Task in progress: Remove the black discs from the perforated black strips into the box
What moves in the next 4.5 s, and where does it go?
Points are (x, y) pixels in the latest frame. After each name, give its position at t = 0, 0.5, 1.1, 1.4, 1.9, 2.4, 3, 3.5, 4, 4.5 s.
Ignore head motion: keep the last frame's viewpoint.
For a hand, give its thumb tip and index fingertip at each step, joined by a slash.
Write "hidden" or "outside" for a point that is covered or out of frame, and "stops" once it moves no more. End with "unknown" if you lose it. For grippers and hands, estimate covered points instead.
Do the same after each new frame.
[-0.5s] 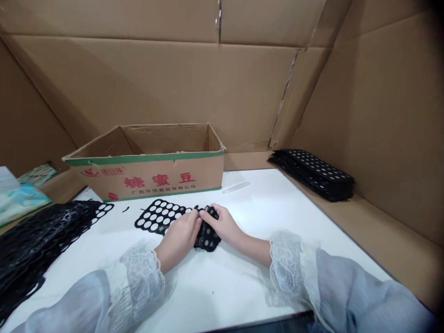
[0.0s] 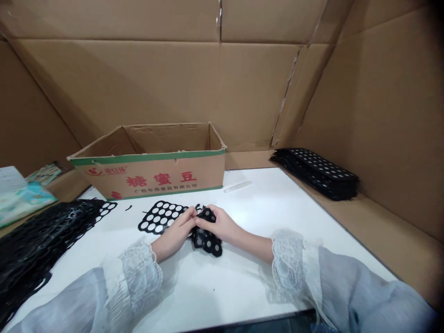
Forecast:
black perforated strip: (197, 231) (190, 225) (193, 228) (190, 224) (198, 226) (203, 227) (194, 224) (198, 226) (196, 225) (199, 223)
left hand: (198, 217)/(196, 223) (183, 205)/(185, 200) (189, 216)/(195, 216) (170, 201)/(174, 202) (196, 220)/(199, 216) (203, 223)/(207, 221) (168, 195)/(173, 197) (202, 229)/(202, 222) (189, 206)/(191, 211) (200, 225)/(201, 221)
right hand: (196, 222)/(203, 219) (199, 224)/(202, 217) (199, 225)/(200, 220) (200, 219)/(204, 223) (201, 217)/(203, 216) (205, 215)/(206, 217) (204, 213)/(205, 216) (201, 223)/(202, 216) stops

